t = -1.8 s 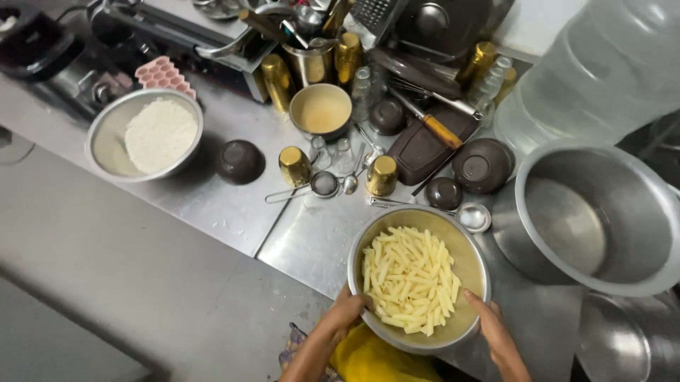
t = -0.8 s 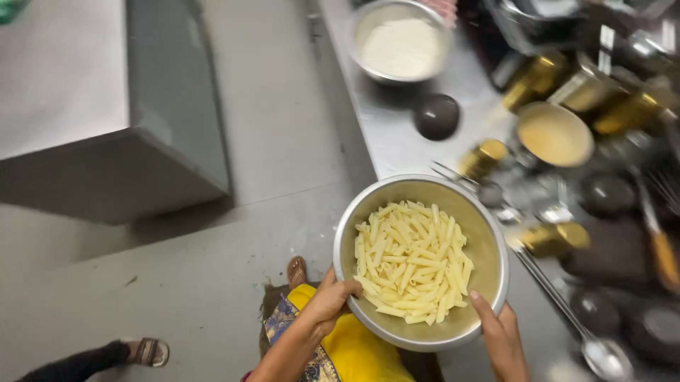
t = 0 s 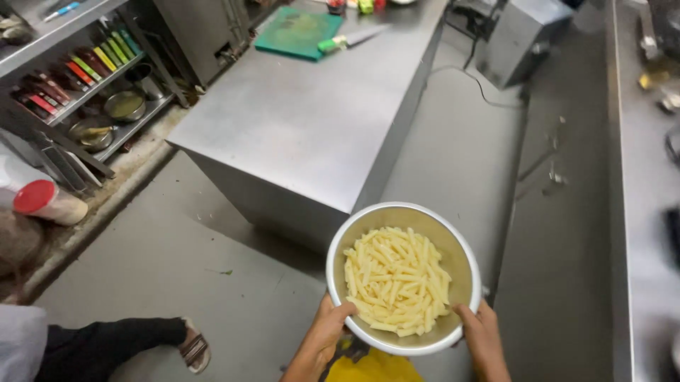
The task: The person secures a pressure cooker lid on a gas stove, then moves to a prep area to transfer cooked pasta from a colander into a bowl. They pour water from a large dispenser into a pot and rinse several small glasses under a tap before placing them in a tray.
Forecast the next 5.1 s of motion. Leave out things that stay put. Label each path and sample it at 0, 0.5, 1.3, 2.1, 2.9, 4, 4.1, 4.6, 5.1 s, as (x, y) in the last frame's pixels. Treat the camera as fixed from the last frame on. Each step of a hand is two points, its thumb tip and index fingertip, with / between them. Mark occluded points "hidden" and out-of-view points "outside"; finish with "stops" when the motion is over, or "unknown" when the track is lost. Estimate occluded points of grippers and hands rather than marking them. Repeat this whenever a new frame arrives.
steel bowl of penne pasta: (404, 278) (354, 116) (330, 55) hidden hidden hidden hidden hidden hidden
left hand: (353, 307)/(351, 283) (328, 131)/(324, 119) (343, 186)/(349, 186) (444, 298)/(449, 306) outside outside outside outside outside
right hand: (457, 306)/(453, 298) (385, 116)/(383, 115) (363, 181)/(359, 181) (461, 323)/(466, 321) outside outside outside unknown

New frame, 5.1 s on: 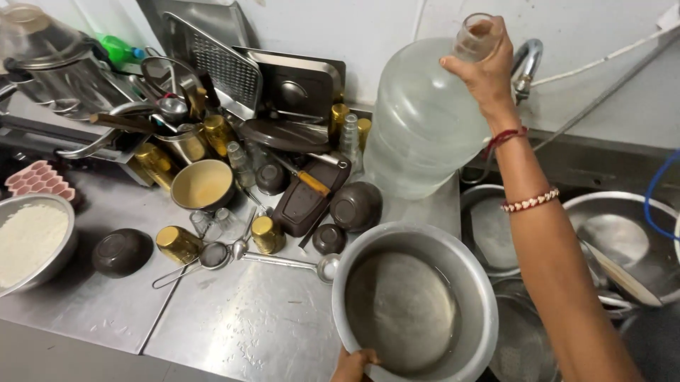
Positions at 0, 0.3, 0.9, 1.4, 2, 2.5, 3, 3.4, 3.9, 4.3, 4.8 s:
large aluminium pot: (414, 305) (409, 304) (387, 327) (384, 323) (382, 308) (380, 300) (385, 294) stops
large clear plastic water jug: (427, 115) (438, 127) (413, 173) (398, 173) (400, 160) (395, 156) (391, 153) stops
left hand: (372, 356)/(364, 327) (361, 346)/(344, 321) (322, 355)/(310, 348) (313, 367)/(310, 358) (311, 358)/(296, 349) (305, 360)/(300, 349) (313, 351)/(309, 336) (316, 354)/(310, 336) stops
right hand: (443, 62)/(470, 37) (439, 117)/(475, 91) (402, 197)/(427, 173) (385, 216)/(409, 204) (385, 213)/(409, 203) (377, 225)/(396, 220) (374, 227)/(386, 227) (375, 226)/(384, 229) (375, 228)/(382, 231) (377, 229)/(381, 233) (372, 231)/(377, 232)

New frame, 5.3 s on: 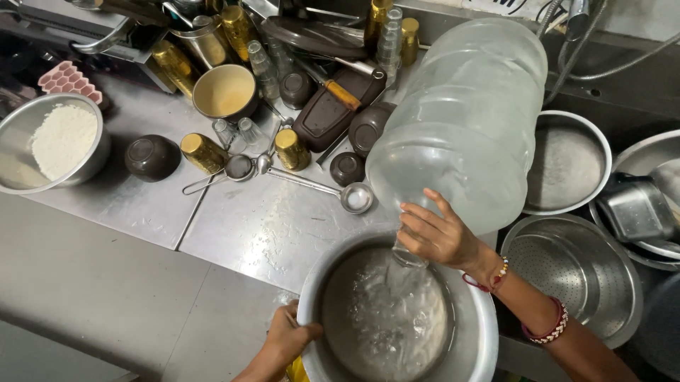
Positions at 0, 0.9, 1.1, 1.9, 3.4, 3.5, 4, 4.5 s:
large clear plastic water jug: (458, 131) (463, 132) (460, 138) (460, 144) (474, 142) stops
left hand: (320, 331)/(327, 315) (322, 328)/(325, 312) (322, 324)/(326, 313) (323, 324)/(323, 313) (328, 320)/(331, 306) stops

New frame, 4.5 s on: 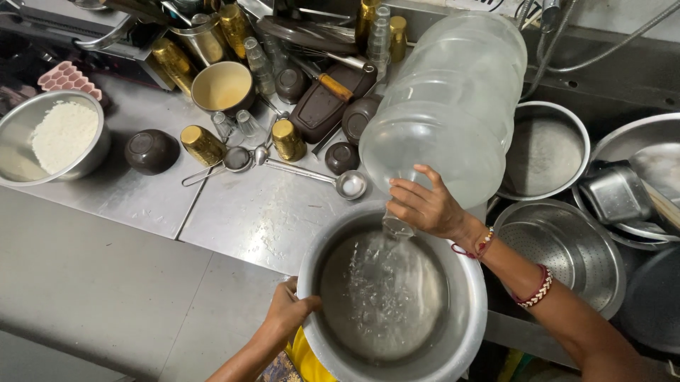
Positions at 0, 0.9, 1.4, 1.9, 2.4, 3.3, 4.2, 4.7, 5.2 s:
large aluminium pot: (391, 294) (393, 288) (394, 287) (395, 287) (396, 280) (402, 273) (405, 281) (408, 287) (467, 268)
large clear plastic water jug: (444, 117) (445, 110) (445, 107) (444, 105) (445, 98) (443, 90) (488, 61) (500, 8) outside
left hand: (319, 301)/(319, 289) (321, 299)/(322, 285) (321, 300)/(322, 286) (323, 302)/(326, 290) (326, 297)/(320, 285) (332, 296)/(332, 280) (329, 313)/(328, 313) (337, 302)/(340, 299) (460, 178)/(421, 115)
right hand: (391, 204)/(391, 204) (393, 199)/(393, 199) (393, 200)/(391, 200) (392, 199)/(392, 199) (393, 196)/(392, 195) (393, 190)/(393, 189) (438, 127)/(463, 100) (465, 25)/outside (497, 47)/outside

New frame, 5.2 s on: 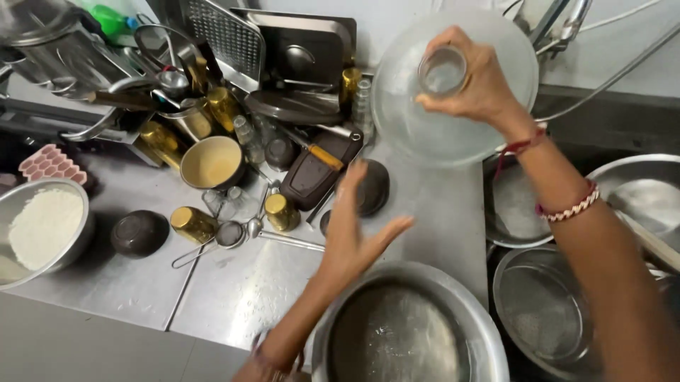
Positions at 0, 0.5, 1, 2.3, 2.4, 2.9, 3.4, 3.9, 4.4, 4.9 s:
large aluminium pot: (409, 334) (409, 334) (409, 334) (409, 334) (409, 334) (409, 334) (384, 291) (411, 265) (402, 209) (402, 209)
large clear plastic water jug: (455, 87) (452, 110) (481, 71) (467, 71) (461, 71) (448, 84) (413, 64) stops
left hand: (405, 221)/(359, 167) (474, 74)/(453, 66) outside outside outside (386, 195)/(352, 150) (313, 322)/(303, 301) (343, 241)/(335, 218) (363, 201)/(373, 168) (398, 261)/(407, 227)
right hand: (415, 99)/(428, 58) (421, 126)/(427, 86) (475, 2)/outside (479, 13)/outside outside outside (439, 276)/(443, 249) (466, 240)/(466, 222) (416, 207)/(415, 169) (405, 253)/(408, 218)

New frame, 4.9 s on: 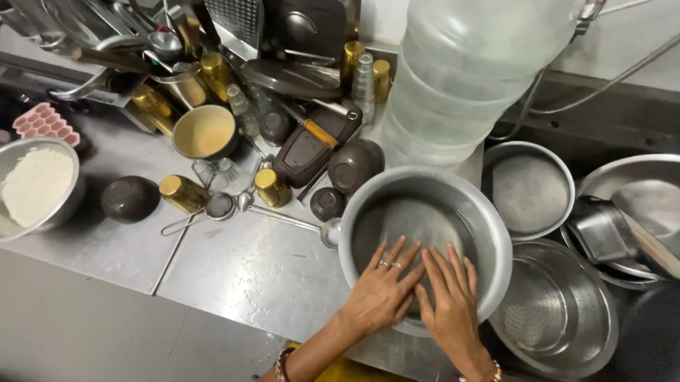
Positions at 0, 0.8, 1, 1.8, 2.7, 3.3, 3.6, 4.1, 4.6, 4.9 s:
small clear glass: (205, 172) (205, 172) (205, 172) (203, 171) (198, 225) (192, 239) (195, 247) stops
small clear glass: (228, 170) (228, 170) (228, 170) (224, 173) (176, 210) (195, 234) (191, 242) stops
dark oval plate: (294, 81) (294, 81) (294, 81) (294, 81) (294, 81) (294, 81) (293, 79) (285, 60) (288, 42) (282, 38)
left hand: (410, 293)/(424, 259) (367, 289)/(389, 270) (340, 286)/(362, 268) (182, 181)/(179, 148) (180, 236)/(182, 204) (191, 253)/(196, 220) (162, 244)/(181, 205) (176, 187)/(190, 155) (199, 157)/(194, 117) (228, 122)/(216, 88)
right hand: (419, 286)/(426, 251) (385, 297)/(435, 280) (361, 284)/(400, 263) (214, 174)/(215, 156) (164, 219)/(177, 189) (176, 177)/(186, 148) (238, 104)/(247, 84) (285, 44)/(276, 32) (291, 13)/outside (276, 74)/(273, 60)

